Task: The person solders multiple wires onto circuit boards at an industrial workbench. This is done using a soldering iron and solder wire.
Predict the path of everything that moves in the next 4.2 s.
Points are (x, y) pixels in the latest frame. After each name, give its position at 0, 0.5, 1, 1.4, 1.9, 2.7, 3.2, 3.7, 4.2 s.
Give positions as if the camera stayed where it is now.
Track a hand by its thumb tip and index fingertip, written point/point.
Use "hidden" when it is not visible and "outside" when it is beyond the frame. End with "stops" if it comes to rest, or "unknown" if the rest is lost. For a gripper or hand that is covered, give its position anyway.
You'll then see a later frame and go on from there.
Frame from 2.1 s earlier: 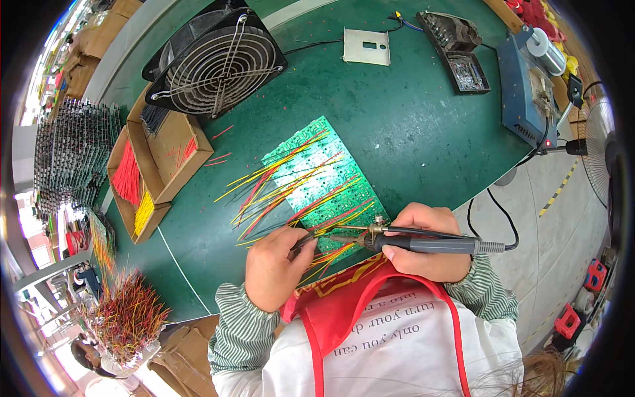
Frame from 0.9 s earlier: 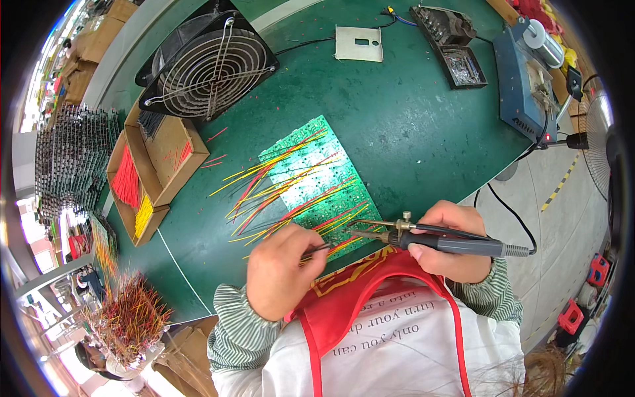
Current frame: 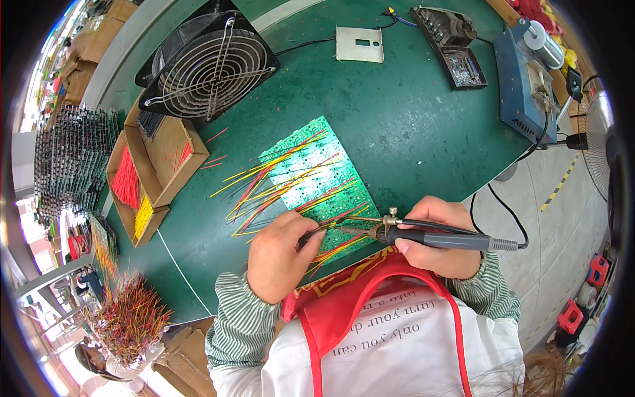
grey soldering iron with solder feeder: (431, 238) (454, 240) (454, 238) (457, 237) (448, 234) (471, 232) (466, 228) (475, 245) (459, 258)
green circuit board with attached wires: (323, 190) (323, 190) (323, 190) (323, 190) (323, 190) (323, 190) (323, 190) (323, 190) (318, 174)
bunch of short black wires: (308, 235) (299, 234) (325, 227) (332, 222) (325, 225) (340, 222) (344, 216) (281, 228) hidden
left hand: (317, 236)/(312, 231) (299, 234)/(294, 227) (335, 227)/(330, 221) (337, 227)/(329, 222) (335, 228)/(328, 221) (343, 222)/(341, 214) (355, 217)/(348, 213) (302, 231)/(299, 223) (319, 258)/(315, 254)
right hand: (399, 244)/(410, 231) (421, 244)/(432, 231) (423, 240)/(433, 226) (426, 240)/(435, 226) (418, 237)/(426, 224) (441, 234)/(449, 222) (437, 231)/(444, 219) (445, 245)/(456, 231) (428, 259)/(439, 246)

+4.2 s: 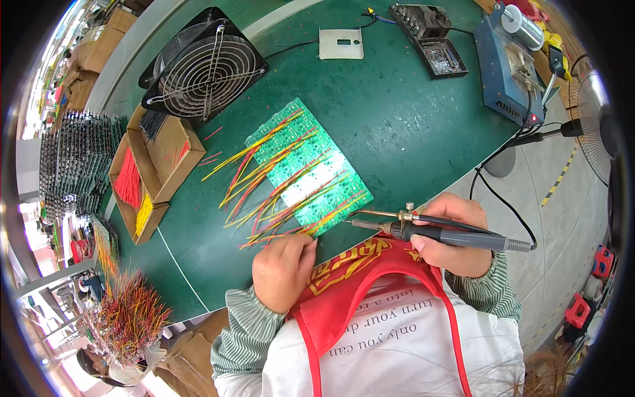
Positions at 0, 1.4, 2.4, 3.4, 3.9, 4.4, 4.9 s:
grey soldering iron with solder feeder: (447, 236) (424, 227) (431, 218) (450, 211) (463, 210) (466, 204) (470, 203)
bunch of short black wires: hidden (299, 241) (313, 224) (328, 212) (282, 217) (339, 203) (340, 202)
left hand: (311, 247)/(306, 243) (309, 235)/(303, 236) (322, 222)/(317, 219) (336, 211)/(330, 207) (310, 204)/(306, 198) (350, 199)/(346, 196) (351, 198)/(347, 198)
right hand: (416, 239)/(425, 225) (390, 234)/(401, 220) (400, 225)/(409, 214) (420, 214)/(427, 201) (431, 212)/(437, 200) (437, 205)/(443, 193) (440, 205)/(446, 193)

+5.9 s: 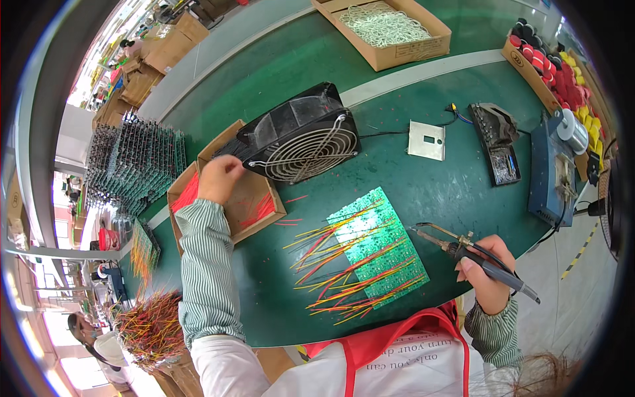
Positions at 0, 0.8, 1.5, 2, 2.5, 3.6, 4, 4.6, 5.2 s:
grey soldering iron with solder feeder: (486, 266) (480, 267) (480, 268) (479, 265) (481, 266) (449, 253) (458, 257) (436, 263) (443, 260)
green circuit board with attached wires: (378, 247) (378, 247) (378, 247) (378, 247) (378, 247) (378, 247) (390, 262) stops
bunch of short red wires: hidden (265, 205) (247, 184) (244, 181) (238, 194) (328, 209) (347, 220) (336, 250) (336, 251)
left hand: (242, 166)/(239, 163) (268, 200)/(262, 198) (256, 189)/(257, 184) (254, 186)/(255, 183) (241, 196)/(245, 190) (328, 215)/(325, 209) (346, 225)/(343, 220) (348, 251)/(344, 247) (348, 252)/(343, 248)
right hand: (465, 262)/(472, 253) (458, 262)/(464, 251) (460, 265)/(464, 256) (457, 262)/(463, 254) (459, 262)/(465, 253) (423, 253)/(432, 234) (432, 260)/(441, 242) (413, 266)/(421, 252) (417, 260)/(425, 250)

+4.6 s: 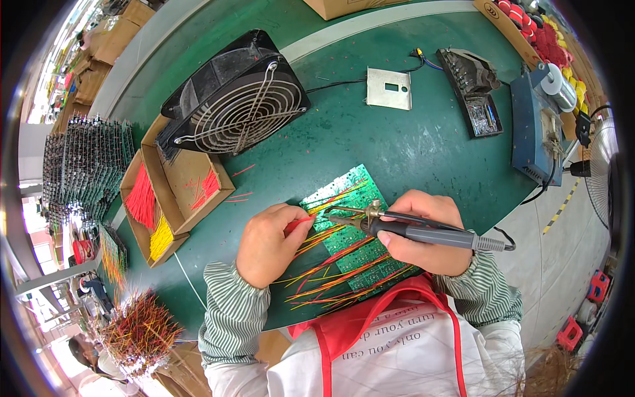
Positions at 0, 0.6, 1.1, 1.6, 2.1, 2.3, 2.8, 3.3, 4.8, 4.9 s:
grey soldering iron with solder feeder: (413, 232) (420, 228) (434, 226) (436, 224) (447, 219) (446, 218) (464, 214) (463, 211) (435, 253) (442, 253)
bunch of short red wires: (295, 224) (295, 225) (311, 216) (313, 215) (325, 206) (328, 205) (343, 194) (347, 192) (308, 235) (328, 236)
left hand: (308, 223)/(304, 219) (309, 225)/(302, 221) (322, 216)/(316, 214) (322, 216)/(316, 213) (337, 207)/(330, 205) (338, 205)/(332, 202) (345, 198)/(339, 194) (355, 195)/(347, 192) (313, 242)/(309, 239) (324, 238)/(320, 235)
right hand: (385, 238)/(393, 221) (388, 231)/(397, 217) (402, 229)/(409, 215) (404, 226)/(412, 212) (417, 221)/(424, 208) (417, 219)/(424, 206) (433, 216)/(440, 203) (433, 212)/(439, 200) (407, 257)/(418, 243) (414, 253)/(423, 241)

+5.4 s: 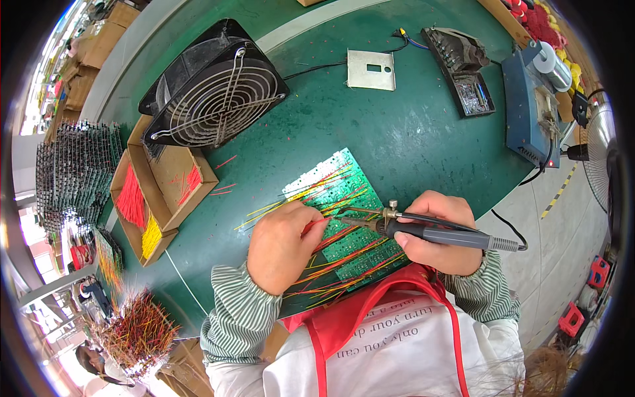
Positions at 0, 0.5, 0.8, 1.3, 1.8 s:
grey soldering iron with solder feeder: (430, 233) (453, 230) (449, 227) (464, 226) (464, 221)
bunch of short red wires: (312, 225) (334, 213) (329, 213) (328, 196) (348, 202)
left hand: (323, 224)/(316, 221) (331, 219)/(326, 215) (337, 215)/(331, 212) (330, 205)/(323, 202) (354, 204)/(347, 202)
right hand: (401, 235)/(410, 223) (423, 232)/(431, 218) (420, 229)/(427, 215) (435, 228)/(443, 213) (436, 222)/(442, 206)

